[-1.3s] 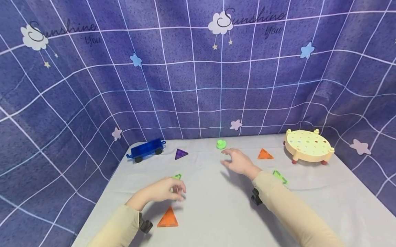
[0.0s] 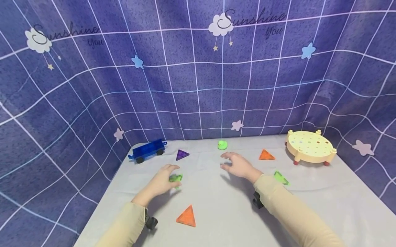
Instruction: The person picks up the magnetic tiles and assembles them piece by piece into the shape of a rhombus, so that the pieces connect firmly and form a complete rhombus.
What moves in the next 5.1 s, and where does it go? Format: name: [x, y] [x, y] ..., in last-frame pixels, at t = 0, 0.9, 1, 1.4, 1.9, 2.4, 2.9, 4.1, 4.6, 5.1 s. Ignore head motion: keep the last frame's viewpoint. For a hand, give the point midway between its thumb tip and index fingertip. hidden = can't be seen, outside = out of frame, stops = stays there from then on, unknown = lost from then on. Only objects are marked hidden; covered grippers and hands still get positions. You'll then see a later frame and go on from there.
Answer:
orange triangular magnetic tile: [187, 218] [187, 218] [187, 218] [182, 215] [188, 206] [201, 193] [211, 185] [220, 177] stops
green triangular magnetic tile: [176, 179] [177, 181] [176, 182] [176, 181] [177, 180] [178, 180] [182, 179] [203, 170] [215, 169] [215, 168]
left hand: [177, 176] [175, 181] [175, 182] [173, 184] [174, 183] [175, 182] [180, 181] [197, 171] [210, 170] [211, 170]
right hand: [217, 161] [191, 190] [188, 196] [181, 215] [185, 218] [197, 204] [209, 195] [220, 180] [219, 178] [220, 175]

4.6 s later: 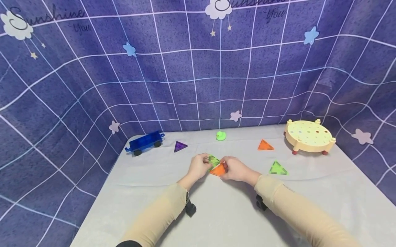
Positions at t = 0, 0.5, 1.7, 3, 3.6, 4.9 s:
purple triangular magnetic tile: [180, 146] [180, 146] [180, 146] [181, 144] [181, 143] [186, 156]
left hand: [208, 162] [209, 163] [199, 162] [177, 145] [177, 143] [181, 157]

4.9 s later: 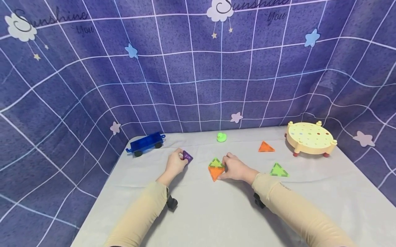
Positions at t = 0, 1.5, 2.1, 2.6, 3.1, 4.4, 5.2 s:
orange triangular magnetic tile: [215, 173] [215, 173] [215, 173] [216, 174] [214, 174] [201, 172] [199, 172]
green triangular magnetic tile: [215, 163] [216, 164] [216, 164] [217, 166] [216, 166] [201, 165] [198, 165]
purple triangular magnetic tile: [187, 157] [204, 166] [206, 166] [210, 167] [208, 171] [194, 170] [191, 171]
left hand: [182, 158] [205, 169] [207, 168] [207, 168] [205, 173] [193, 173] [190, 173]
right hand: [217, 173] [217, 173] [215, 172] [215, 172] [214, 172] [259, 144] [271, 166]

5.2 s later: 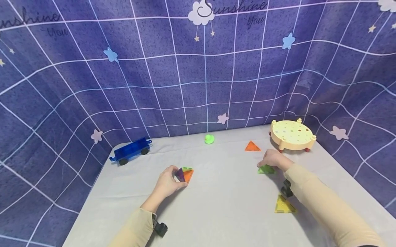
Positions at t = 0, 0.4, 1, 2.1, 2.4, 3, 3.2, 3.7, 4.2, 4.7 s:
green triangular magnetic tile: [266, 169] [261, 171] [236, 175] [232, 176] [232, 176] [233, 176] [233, 176] [233, 175] [231, 176] [227, 178]
yellow triangular magnetic tile: [284, 205] [284, 205] [284, 205] [284, 205] [284, 205] [285, 208] [284, 207] [276, 202] [271, 197] [254, 182]
left hand: [179, 178] [179, 177] [175, 178] [204, 191] [216, 175] [227, 174] [228, 175] [230, 175] [227, 176] [223, 178]
right hand: [258, 164] [252, 165] [231, 169] [237, 172] [252, 180] [271, 197] [272, 199] [269, 200] [266, 198] [250, 184]

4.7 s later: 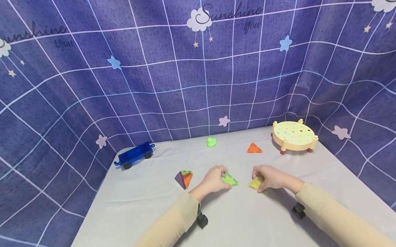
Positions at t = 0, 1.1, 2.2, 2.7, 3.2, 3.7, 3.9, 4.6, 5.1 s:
yellow triangular magnetic tile: [256, 183] [233, 170] [225, 170] [226, 170] [224, 170] stops
orange triangular magnetic tile: [254, 149] [254, 149] [254, 149] [254, 149] [252, 148] [252, 147] [251, 148] [253, 153] [248, 166]
left hand: [226, 179] [220, 182] [215, 174] [214, 174] [212, 176] stops
right hand: [252, 185] [230, 171] [221, 168] [237, 159] [249, 147] [248, 146] [248, 147] [250, 151] [241, 166]

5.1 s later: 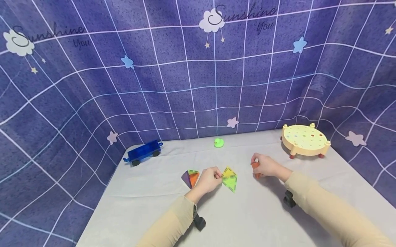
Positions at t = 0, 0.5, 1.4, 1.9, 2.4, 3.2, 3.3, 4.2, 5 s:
orange triangular magnetic tile: [194, 178] [194, 178] [194, 178] [194, 178] [194, 178] [194, 178] [194, 178] [194, 179] [205, 178]
green triangular magnetic tile: [192, 172] [192, 172] [192, 172] [192, 172] [192, 172] [192, 172] [192, 172] [192, 172] [203, 172]
purple triangular magnetic tile: [186, 178] [186, 178] [186, 178] [186, 178] [186, 178] [186, 178] [186, 178] [186, 178] [197, 178]
orange triangular magnetic tile: [256, 169] [245, 177] [239, 179] [239, 178] [238, 178] [238, 177] [238, 177] [236, 180] [236, 175]
left hand: [216, 179] [216, 179] [216, 179] [217, 179] [217, 179] [206, 194] [201, 196] [183, 179] [196, 179]
right hand: [249, 168] [237, 176] [231, 179] [229, 177] [228, 178] [227, 179] [227, 179] [230, 184] [229, 179]

